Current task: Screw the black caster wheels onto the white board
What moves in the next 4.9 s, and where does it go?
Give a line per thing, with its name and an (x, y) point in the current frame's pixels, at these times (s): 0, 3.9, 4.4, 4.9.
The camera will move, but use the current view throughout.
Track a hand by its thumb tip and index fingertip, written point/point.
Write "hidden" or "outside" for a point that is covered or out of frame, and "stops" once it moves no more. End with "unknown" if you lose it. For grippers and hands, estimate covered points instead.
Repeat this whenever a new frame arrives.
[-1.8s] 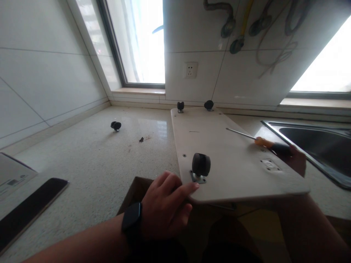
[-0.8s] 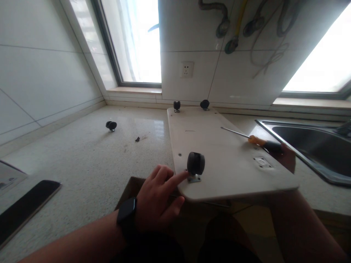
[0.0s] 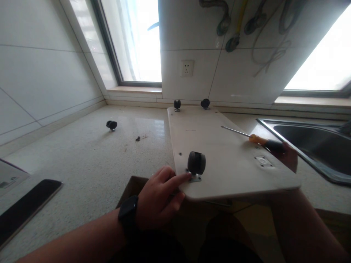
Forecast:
small dark screw: hidden (146, 136) (167, 148) (193, 192)
left hand: (180, 194)/(192, 175) (145, 137)/(146, 134) (165, 149)/(166, 146) (184, 194)/(197, 176)

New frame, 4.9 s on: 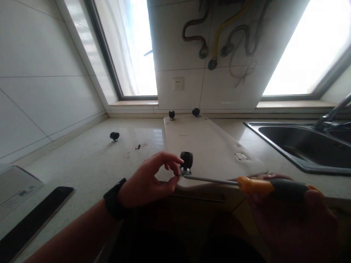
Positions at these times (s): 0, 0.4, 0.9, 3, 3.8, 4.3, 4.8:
orange and black screwdriver: hidden (250, 187) (249, 187) (224, 149) (213, 142) (210, 144) (193, 136)
left hand: (176, 179)/(182, 163) (177, 183)/(185, 167) (180, 183)/(191, 174) unknown

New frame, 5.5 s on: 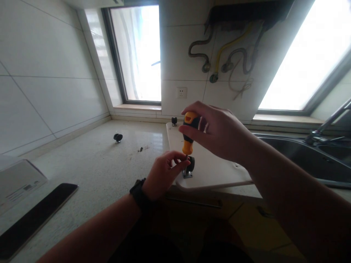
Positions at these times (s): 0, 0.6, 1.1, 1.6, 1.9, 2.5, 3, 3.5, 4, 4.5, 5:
orange and black screwdriver: (189, 140) (192, 139) (193, 141) (192, 141) (192, 142) (190, 141) (194, 143) (192, 143) (192, 142) (193, 145) (195, 145)
left hand: (189, 162)/(186, 161) (192, 164)/(188, 161) (192, 164)/(190, 160) (192, 164)/(190, 160) (191, 164)/(191, 161) (190, 164)/(190, 161) (191, 164)/(189, 162) (190, 165)/(189, 162) (190, 164)/(192, 161) (192, 164)/(191, 161) (194, 167)/(191, 163)
right hand: (183, 129)/(181, 117) (188, 126)/(185, 115) (185, 129)/(190, 118) (185, 135)/(190, 115) (194, 129)/(183, 113) (195, 130)/(181, 108) (185, 130)/(191, 119) (183, 138)/(188, 119) (192, 133)/(184, 116) (193, 129)/(185, 120) (182, 135)/(200, 125)

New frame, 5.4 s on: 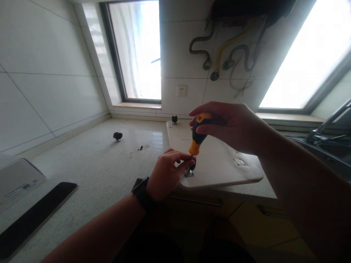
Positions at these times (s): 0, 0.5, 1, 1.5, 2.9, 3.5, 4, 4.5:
orange and black screwdriver: (196, 142) (196, 144) (195, 143) (195, 143) (193, 139) (193, 141) (220, 142) (237, 143)
left hand: (193, 162)/(195, 160) (195, 164)/(193, 160) (193, 163)/(195, 159) (193, 163)/(195, 158) (193, 161)/(193, 156) (188, 157)/(188, 154) (179, 161)/(172, 155) (186, 170)/(185, 162)
right hand: (195, 129)/(190, 118) (193, 129)/(187, 117) (190, 132)/(190, 118) (184, 130)/(192, 118) (192, 130)/(185, 114) (193, 129)/(187, 111) unknown

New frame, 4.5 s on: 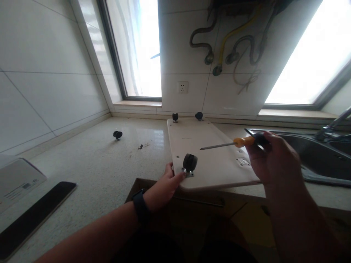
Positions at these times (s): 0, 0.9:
left hand: (186, 171)/(185, 161) (136, 149)/(135, 146)
right hand: (265, 134)/(269, 135) (251, 146)/(256, 146)

